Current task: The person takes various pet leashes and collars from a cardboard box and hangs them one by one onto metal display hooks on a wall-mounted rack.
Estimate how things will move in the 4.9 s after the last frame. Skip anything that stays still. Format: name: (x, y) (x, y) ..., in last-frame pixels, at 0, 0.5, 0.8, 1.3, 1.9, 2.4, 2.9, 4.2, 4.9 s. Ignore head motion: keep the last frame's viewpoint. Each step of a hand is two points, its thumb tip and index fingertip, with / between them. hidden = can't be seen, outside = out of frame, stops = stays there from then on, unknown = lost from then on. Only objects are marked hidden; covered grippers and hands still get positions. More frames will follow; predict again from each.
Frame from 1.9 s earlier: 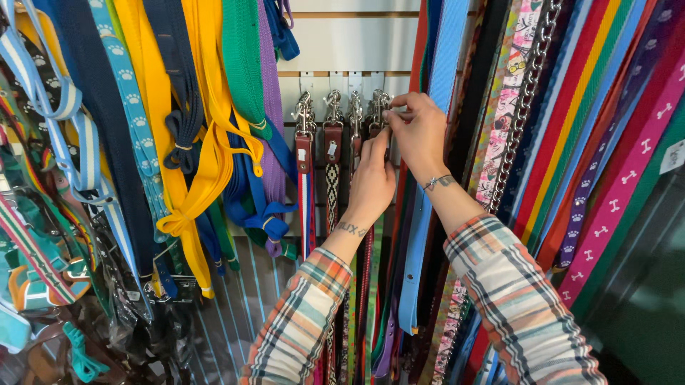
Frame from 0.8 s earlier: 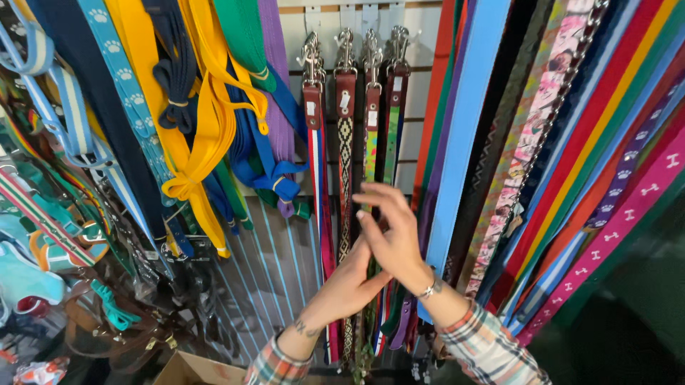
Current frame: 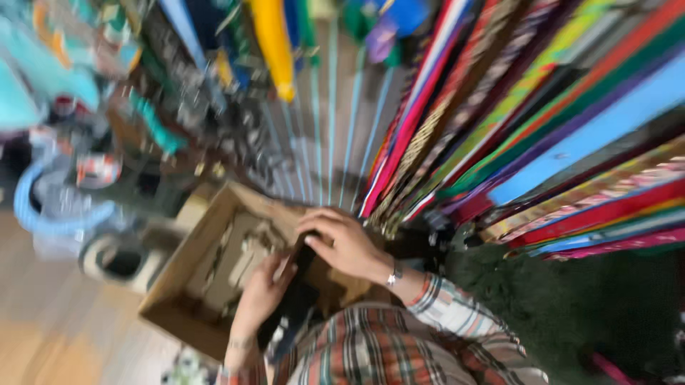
camouflage leash with brown leather end: (244, 255) (244, 255) (244, 255) (255, 250) (267, 262) (264, 259) (247, 258) (245, 284) (221, 269)
left hand: (293, 267)/(294, 250) (243, 287)/(237, 275) (243, 299)/(235, 288) (251, 304)/(245, 298) (247, 307)/(242, 298) (245, 310)/(241, 303) (257, 304)/(255, 305) (222, 309)/(227, 289) (236, 272)/(224, 282)
right hand: (307, 237)/(299, 233) (269, 259)/(258, 252) (270, 272)/(263, 268) (270, 288)/(269, 287) (269, 308)/(276, 300) (257, 292)/(265, 292) (251, 256)/(249, 257) (268, 272)/(254, 272) (240, 265)/(237, 256)

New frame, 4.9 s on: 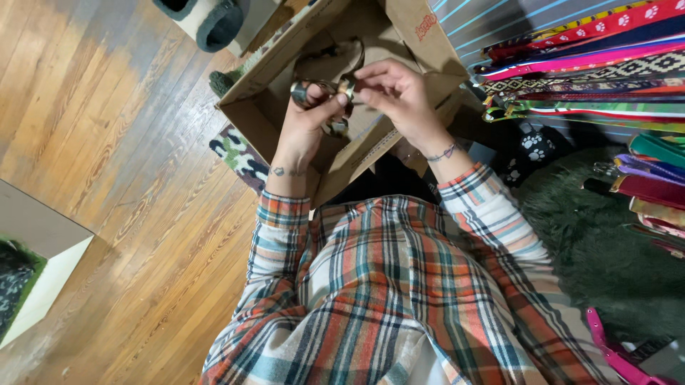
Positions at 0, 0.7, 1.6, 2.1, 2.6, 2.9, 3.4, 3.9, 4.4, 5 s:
camouflage leash with brown leather end: (334, 90) (352, 98) outside outside outside hidden hidden outside hidden hidden
left hand: (346, 97)/(328, 105) (358, 96)/(347, 90) (670, 256)/outside outside unknown
right hand: (358, 94)/(357, 78) (390, 138)/(391, 140) outside unknown

